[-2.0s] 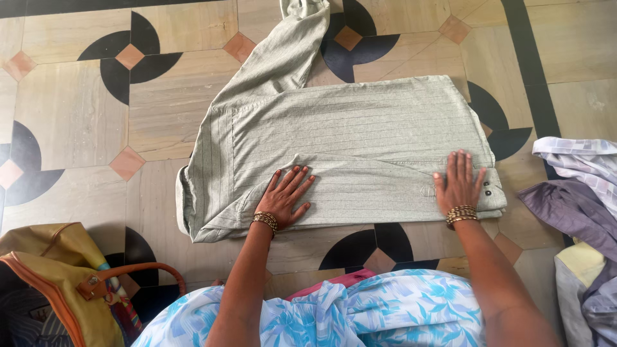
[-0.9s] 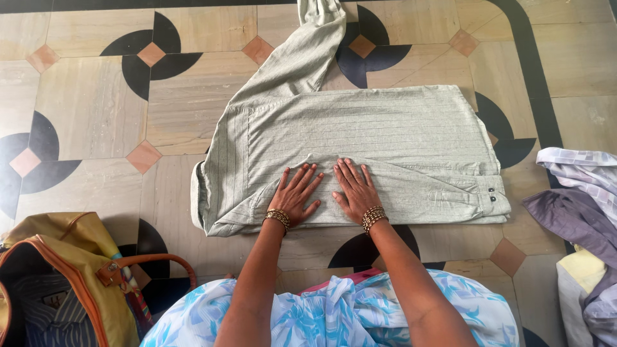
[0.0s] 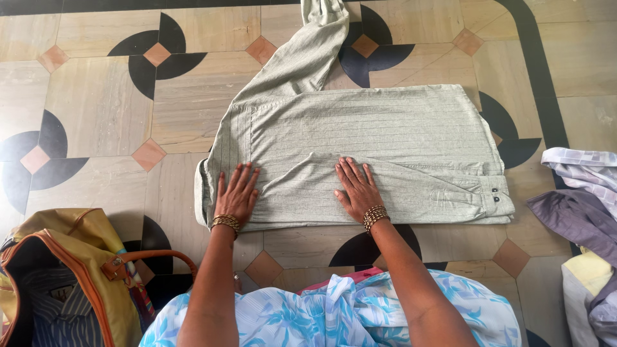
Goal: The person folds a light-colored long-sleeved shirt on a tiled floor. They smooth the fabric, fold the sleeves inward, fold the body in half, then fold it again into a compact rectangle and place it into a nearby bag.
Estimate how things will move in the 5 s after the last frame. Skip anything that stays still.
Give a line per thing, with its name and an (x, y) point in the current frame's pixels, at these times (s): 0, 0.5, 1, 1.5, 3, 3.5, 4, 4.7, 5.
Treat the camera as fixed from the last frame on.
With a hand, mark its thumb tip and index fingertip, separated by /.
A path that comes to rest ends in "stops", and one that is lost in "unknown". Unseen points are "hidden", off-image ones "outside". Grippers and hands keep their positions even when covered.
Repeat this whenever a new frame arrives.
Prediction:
left hand: (257, 190)/(257, 168) (267, 174)/(262, 152) (328, 192)/(326, 167) (326, 191)/(327, 167) (327, 192)/(328, 167) (327, 191)/(329, 167) (326, 192)/(328, 167) (326, 193)/(321, 164) (310, 179)/(298, 154)
right hand: (335, 191)/(337, 166) (334, 191)/(337, 166) (334, 191)/(337, 164) (344, 201)/(341, 172) (451, 181)/(463, 159) (474, 179)/(487, 161) (404, 177)/(416, 150) (332, 195)/(333, 168) (332, 196)/(333, 170)

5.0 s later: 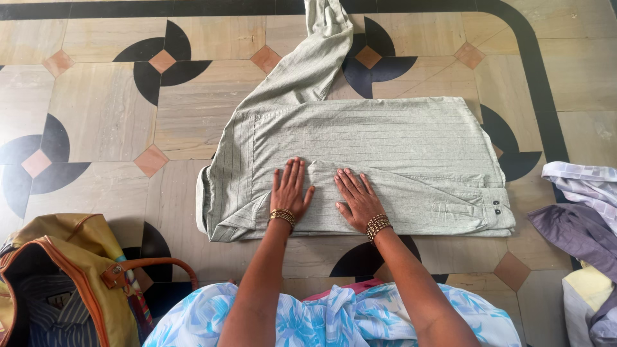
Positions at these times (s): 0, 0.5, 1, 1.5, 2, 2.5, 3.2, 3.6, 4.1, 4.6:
left hand: (313, 186)/(301, 161) (278, 170)/(262, 147) (266, 157)/(249, 136) (305, 171)/(289, 149) (300, 170)/(287, 148) (300, 170)/(288, 147) (302, 170)/(290, 148) (300, 171)/(288, 148) (294, 180)/(284, 155) (295, 222)/(297, 199)

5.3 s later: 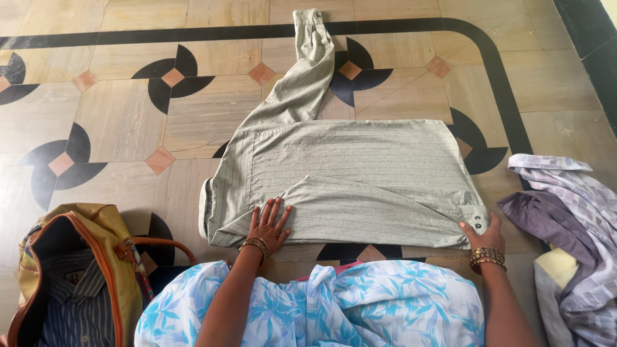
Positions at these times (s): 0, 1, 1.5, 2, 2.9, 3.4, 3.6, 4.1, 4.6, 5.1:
left hand: (289, 230)/(290, 207) (292, 234)/(292, 211) (291, 237)/(292, 209) (289, 231)/(292, 204) (282, 221)/(290, 205) (281, 226)/(287, 203) (285, 204)/(279, 186) (235, 136)/(230, 132) (237, 121)/(234, 118) (235, 115)/(235, 117)
right hand: (459, 225)/(494, 213) (339, 238)/(327, 201) (342, 236)/(324, 203) (345, 225)/(320, 199) (346, 229)/(320, 202) (340, 233)/(325, 204) (351, 219)/(344, 196) (433, 150)/(432, 140) (432, 129)/(432, 113) (436, 124)/(437, 122)

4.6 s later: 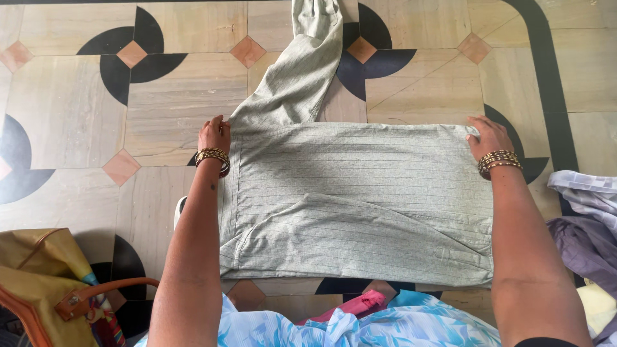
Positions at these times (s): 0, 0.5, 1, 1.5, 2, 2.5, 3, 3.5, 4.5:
light green striped long-sleeved shirt: (347, 200) (346, 202) (349, 211) (354, 226) (355, 224) (354, 226) (356, 226) (351, 224) (354, 229)
left hand: (226, 121)/(222, 116) (223, 115)/(223, 118) (214, 139)/(211, 137) (215, 209)/(216, 202) (228, 231)/(226, 225) (237, 233)/(224, 235) (232, 223)/(227, 221) (257, 148)/(240, 137) (317, 212)/(328, 170)
right hand: (468, 138)/(470, 118) (474, 132)/(475, 129) (494, 162)/(496, 162) (494, 213)/(492, 212) (486, 230)/(478, 225) (472, 214)/(465, 207) (350, 208)/(353, 209) (346, 207)/(350, 205) (351, 202)/(352, 201)

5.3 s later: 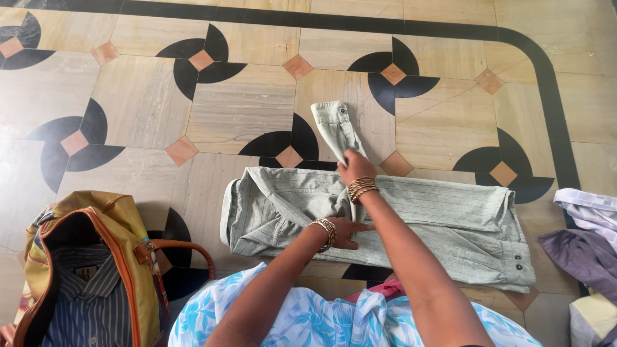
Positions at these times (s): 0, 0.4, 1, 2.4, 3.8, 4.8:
left hand: (355, 248)/(372, 227) (345, 239)/(354, 235) (275, 226)/(288, 204) (313, 189)/(308, 187) (314, 185)/(309, 189) (361, 219)/(369, 197)
right hand: (339, 165)/(344, 163) (413, 204)/(417, 202) (372, 197)/(368, 170) (505, 228)/(511, 226) (513, 209)/(512, 205) (511, 210)/(524, 206)

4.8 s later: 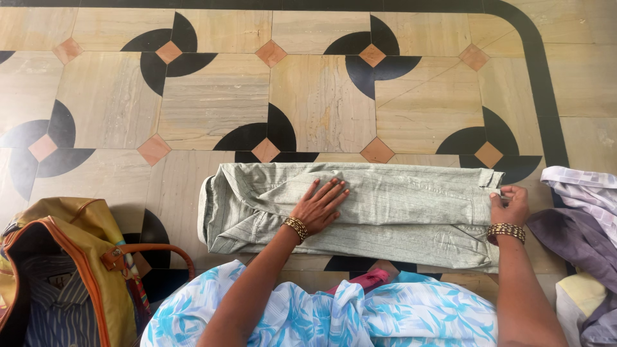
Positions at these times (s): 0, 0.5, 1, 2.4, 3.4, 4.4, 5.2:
right hand: (490, 193)/(503, 190) (494, 195)/(497, 190) (347, 200)/(355, 172) (443, 188)/(458, 167) (344, 212)/(345, 184) (354, 204)/(356, 179) (353, 203)/(357, 178)

